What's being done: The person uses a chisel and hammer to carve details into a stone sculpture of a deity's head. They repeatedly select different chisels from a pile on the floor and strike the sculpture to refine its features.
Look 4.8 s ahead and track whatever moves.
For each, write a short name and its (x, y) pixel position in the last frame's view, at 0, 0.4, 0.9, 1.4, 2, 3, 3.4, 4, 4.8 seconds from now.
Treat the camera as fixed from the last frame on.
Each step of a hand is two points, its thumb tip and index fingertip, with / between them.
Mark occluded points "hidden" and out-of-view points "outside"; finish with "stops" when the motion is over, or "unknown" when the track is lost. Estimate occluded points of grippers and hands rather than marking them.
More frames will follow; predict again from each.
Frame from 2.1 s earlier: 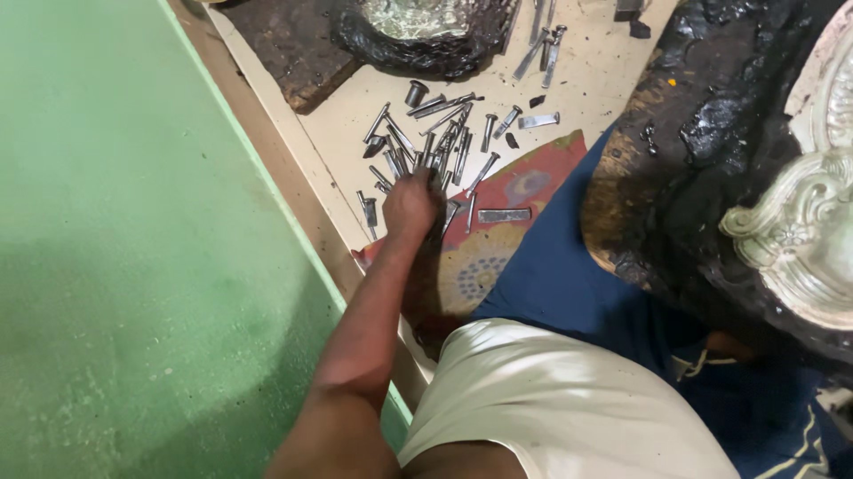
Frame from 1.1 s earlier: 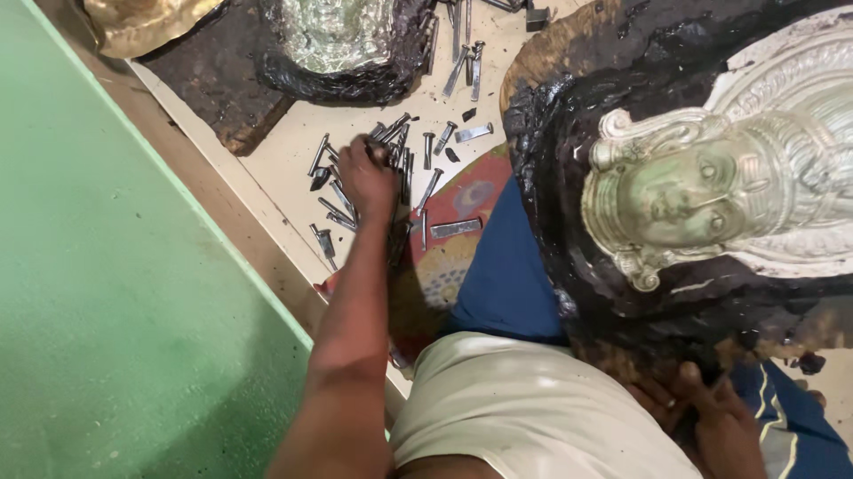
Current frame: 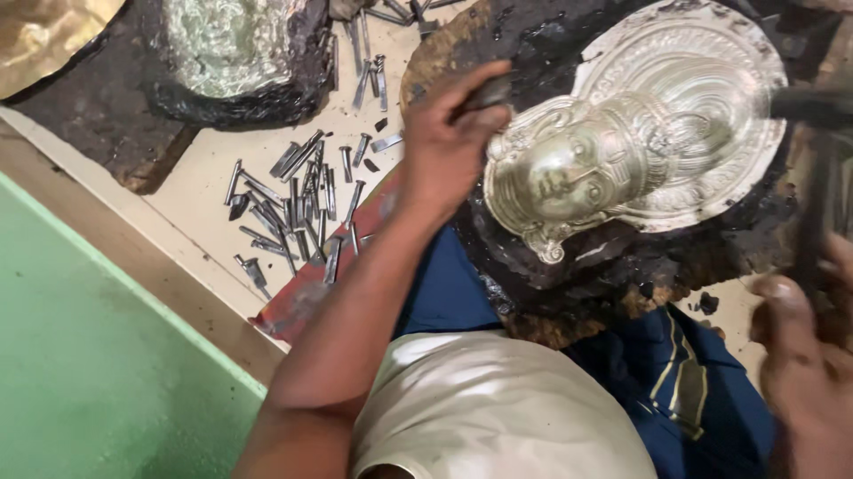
steel chisel with round mushroomed head: (488, 94) (558, 102) (558, 117) (561, 136) (563, 148) (547, 154) (539, 160) (551, 156) (560, 151)
hammer with dark handle: (816, 173) (740, 125) outside (732, 134) (778, 202) (835, 201) (614, 210) (668, 202) (657, 186)
left hand: (506, 115)/(503, 66) (556, 119)/(572, 78) (563, 131)/(549, 64) (561, 136)/(557, 81) (546, 143)/(560, 89) (527, 148)/(535, 96) (526, 153)/(537, 106) (540, 144)/(542, 96) (561, 150)/(552, 88)
right hand: (785, 289)/(773, 274) (765, 222)/(790, 162) (793, 174)/(787, 142) (769, 263)/(785, 227) (729, 293)/(747, 274) (762, 302)/(814, 257) (686, 270)/(702, 245) (674, 307)/(715, 249) (672, 284)/(696, 248)

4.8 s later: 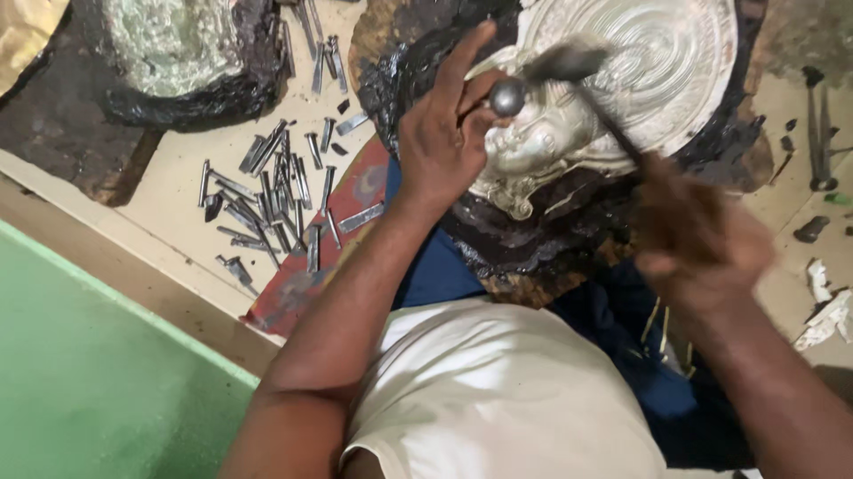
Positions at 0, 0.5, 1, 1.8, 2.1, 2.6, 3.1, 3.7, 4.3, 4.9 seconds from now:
steel chisel with round mushroomed head: (505, 98) (509, 97) (512, 93) (466, 53) (494, 86) (479, 88) (486, 108) (486, 115) (488, 93) (501, 89)
hammer with dark handle: (606, 122) (586, 134) (687, 148) (689, 100) (696, 93) (710, 81) (599, 133) (612, 129) (714, 120) (712, 147)
left hand: (507, 99)/(485, 32) (511, 95)/(490, 31) (503, 94)/(480, 31) (482, 67)/(438, 2) (490, 99)/(474, 28) (484, 94)/(452, 36) (482, 105)/(459, 52) (476, 118)/(457, 67) (486, 102)/(461, 46) (482, 95)/(465, 32)
right hand: (632, 219)/(652, 179) (678, 228)/(692, 197) (688, 205)/(682, 191) (708, 179)/(735, 128) (707, 183)/(697, 160) (670, 203)/(681, 135) (630, 244)/(654, 215) (645, 235)/(661, 192) (664, 206)/(672, 188) (634, 217)/(659, 181)

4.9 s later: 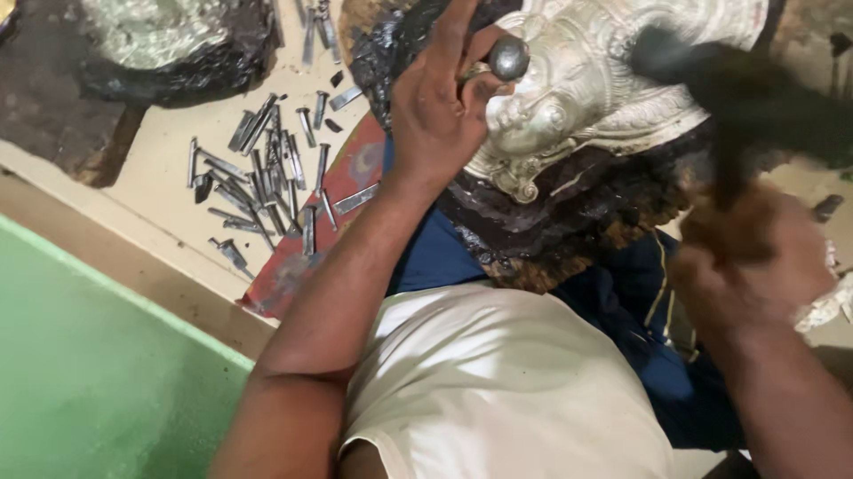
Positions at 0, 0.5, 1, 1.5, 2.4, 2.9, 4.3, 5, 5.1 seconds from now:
steel chisel with round mushroomed head: (507, 61) (502, 43) (507, 56) (494, 35) (494, 42) (472, 65) (507, 72) (521, 73) (522, 73)
hammer with dark handle: (733, 126) (772, 81) (670, 71) (607, 34) outside (571, 38) (672, 66) (628, 124) (612, 136)
left hand: (485, 68)/outside (505, 59)/outside (509, 63)/outside (492, 51)/outside (496, 66)/outside (479, 87)/(449, 0) (509, 91)/outside (515, 73)/outside (512, 65)/outside
right hand: (644, 201)/(673, 163) (672, 201)/(691, 178) (687, 193)/(716, 147) (660, 97)/(651, 52) (661, 87)/(643, 27) (673, 154)/(653, 101) (689, 174)/(692, 146) (665, 195)/(669, 181) (661, 193)/(664, 180)

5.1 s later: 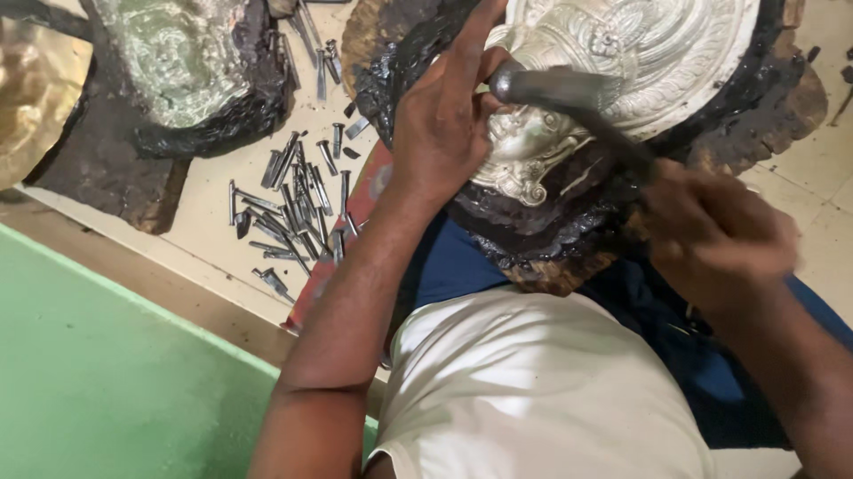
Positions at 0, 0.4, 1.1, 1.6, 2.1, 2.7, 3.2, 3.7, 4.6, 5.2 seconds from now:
silver deity head relief on pitch-covered wooden board: (580, 82) (580, 82) (585, 60) (601, 41) (619, 80) (620, 94) stops
steel chisel with round mushroomed head: (504, 85) outside (360, 118) (372, 140) (384, 161) (758, 14) (754, 17) (761, 43) (770, 48) (770, 54)
hammer with dark handle: (606, 130) (802, 221) (795, 190) (791, 174) outside outside (833, 77) outside outside outside
left hand: (498, 77)/outside (344, 32)/outside (367, 117)/(351, 100) outside (391, 162)/(365, 125) (745, 33)/outside (734, 27)/outside (751, 42)/outside (745, 61)/outside (740, 59)/(811, 6)
right hand: (667, 181)/(664, 168) (739, 186)/(767, 160) (766, 8)/(754, 8) (715, 193)/(794, 170) outside (828, 239)/outside (800, 206)/outside outside (800, 236)/outside (784, 231)/(812, 200)

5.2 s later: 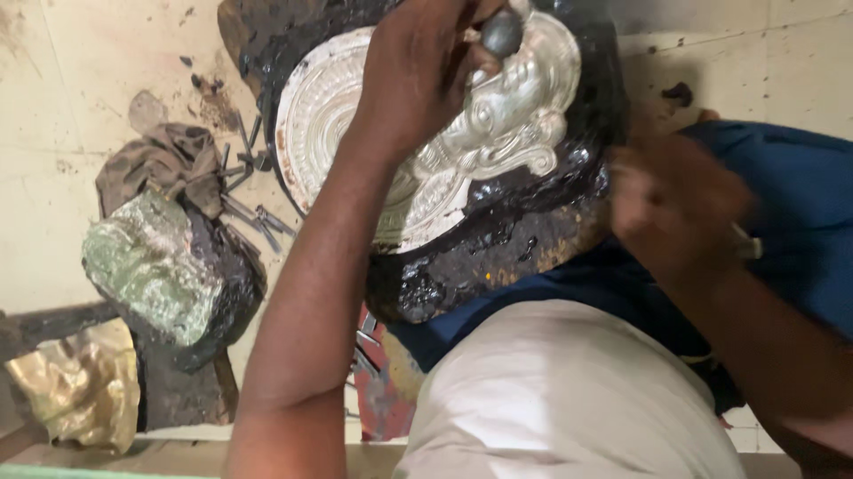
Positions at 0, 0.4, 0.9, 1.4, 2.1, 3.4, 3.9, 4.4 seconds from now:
steel chisel with round mushroomed head: (500, 36) (508, 35) outside (447, 1) (459, 5) (468, 17) (478, 25) (488, 29)
hammer with dark handle: (702, 55) (732, 59) (703, 53) (615, 54) hidden outside (627, 32) (621, 66)
left hand: (490, 49)/outside (481, 43)/outside outside (440, 26)/outside (456, 30)/outside (456, 31)/outside (471, 33)/outside (482, 34)/outside
right hand: (636, 155)/(616, 130) (660, 143)/(688, 89) (646, 160)/(654, 125) (623, 88)/(642, 46) outside (663, 93)/(660, 43) (658, 133)/(674, 62) (660, 146)/(660, 151)

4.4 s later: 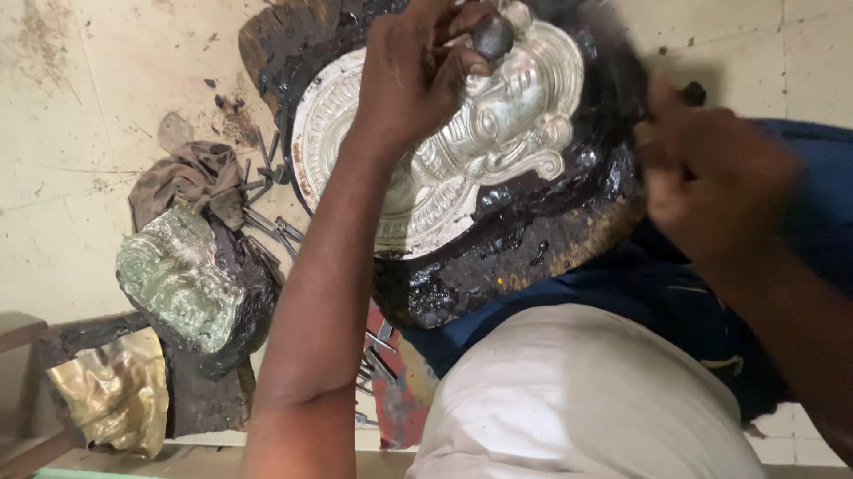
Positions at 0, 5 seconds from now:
steel chisel with round mushroomed head: (490, 37) (521, 39)
hammer with dark handle: (626, 67) (668, 72)
left hand: (485, 42)/outside (485, 37)/(492, 31)
right hand: (670, 145)/(670, 150) (670, 122)/(689, 72)

